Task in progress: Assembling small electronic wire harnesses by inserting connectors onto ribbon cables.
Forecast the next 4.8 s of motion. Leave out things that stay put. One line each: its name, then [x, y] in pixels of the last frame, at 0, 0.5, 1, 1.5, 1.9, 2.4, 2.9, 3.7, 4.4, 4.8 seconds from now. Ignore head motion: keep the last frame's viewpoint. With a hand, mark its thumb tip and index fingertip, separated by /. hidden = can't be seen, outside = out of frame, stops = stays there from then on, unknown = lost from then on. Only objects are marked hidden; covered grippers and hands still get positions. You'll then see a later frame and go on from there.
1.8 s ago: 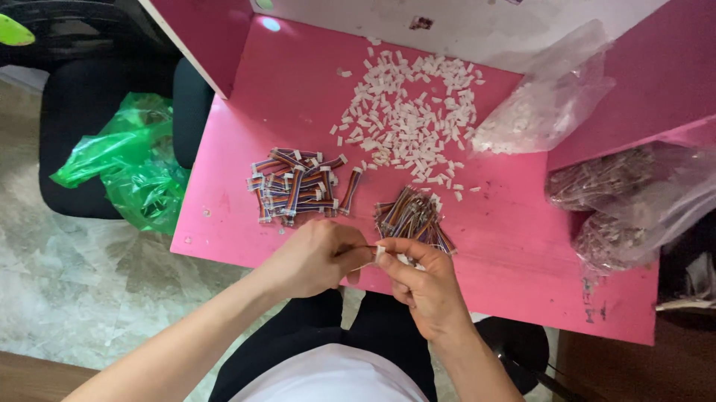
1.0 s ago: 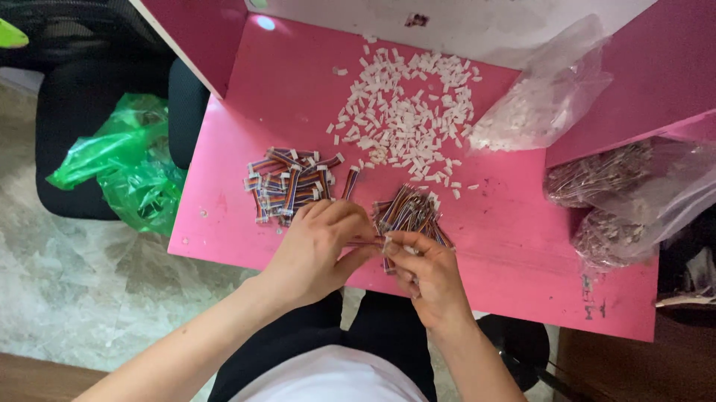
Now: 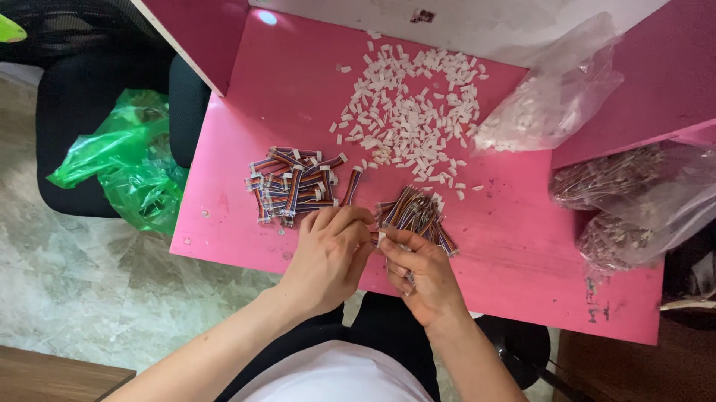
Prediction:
multicolored ribbon cable with white connectors: [373, 234] [295, 166] stops
multicolored ribbon cable: hidden [398, 231] [413, 237] [404, 231] [402, 225] [389, 278] [375, 273] [386, 270] [389, 270] [394, 272]
handful of white connectors: [409, 279] [469, 262] [428, 284] [426, 280] [431, 279] [438, 277] [437, 270] [447, 292] [448, 298] [452, 306]
small white connector: hidden hidden hidden hidden hidden hidden [412, 249] [408, 263] [406, 265] [408, 270]
left hand: [365, 250]/[368, 239] [397, 247]/[377, 243] [417, 244]/[407, 242] [406, 264]/[404, 252] [398, 241]/[412, 244] [403, 252]/[415, 261] [397, 256]/[407, 266] [392, 270]/[390, 283] [392, 272]/[387, 281] [396, 277]/[392, 282]
right hand: [388, 241]/[384, 234] [469, 224]/[455, 204] [419, 253]/[412, 273] [416, 249]/[410, 270] [403, 255]/[391, 261] [431, 238]/[410, 239] [439, 235]/[403, 230] [423, 267]/[410, 257] [422, 268]/[410, 258] [423, 274]/[411, 265]

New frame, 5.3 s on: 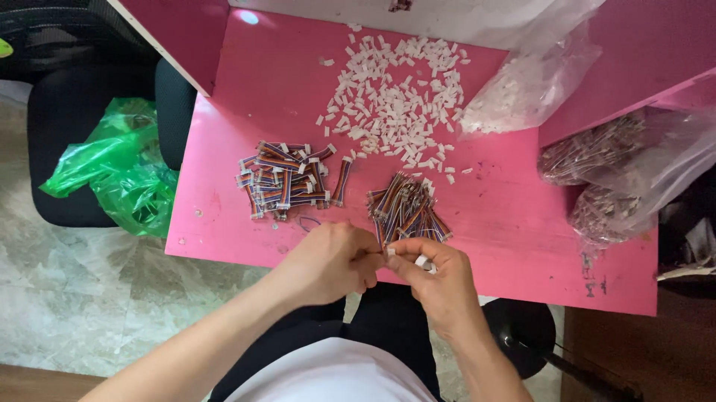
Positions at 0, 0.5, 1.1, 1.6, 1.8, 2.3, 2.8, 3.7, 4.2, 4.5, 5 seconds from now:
multicolored ribbon cable: [376, 255] [382, 250] [377, 251] [375, 248] [376, 248] [377, 247] [369, 244] [358, 250] [266, 156] stops
handful of white connectors: [425, 264] [435, 256] [426, 260] [420, 259] [418, 259] [421, 258] [418, 256] [403, 262] [463, 257] [430, 266] [416, 248]
small white connector: [390, 254] [398, 245] [391, 251] [387, 248] [385, 248] [389, 248] [387, 244] [372, 255] [275, 136] stops
multicolored ribbon cable: hidden hidden hidden hidden hidden hidden hidden hidden hidden [393, 201] [396, 220]
left hand: [380, 260]/[374, 268] [378, 248]/[370, 267] [374, 249]/[370, 253] [359, 250]/[358, 243] [363, 254]/[363, 245] [369, 250]/[366, 245] [366, 252]/[362, 253] [353, 252]/[355, 254] [360, 232]/[350, 220] [387, 209]/[376, 204] [399, 220]/[398, 207]
right hand: [393, 259]/[390, 250] [401, 257]/[397, 246] [394, 262]/[388, 251] [387, 256]/[384, 245] [388, 256]/[384, 246] [392, 258]/[387, 248] [387, 252]/[382, 245] [372, 261]/[369, 251] [458, 221]/[446, 232] [421, 238]/[410, 244] [412, 216]/[409, 227]

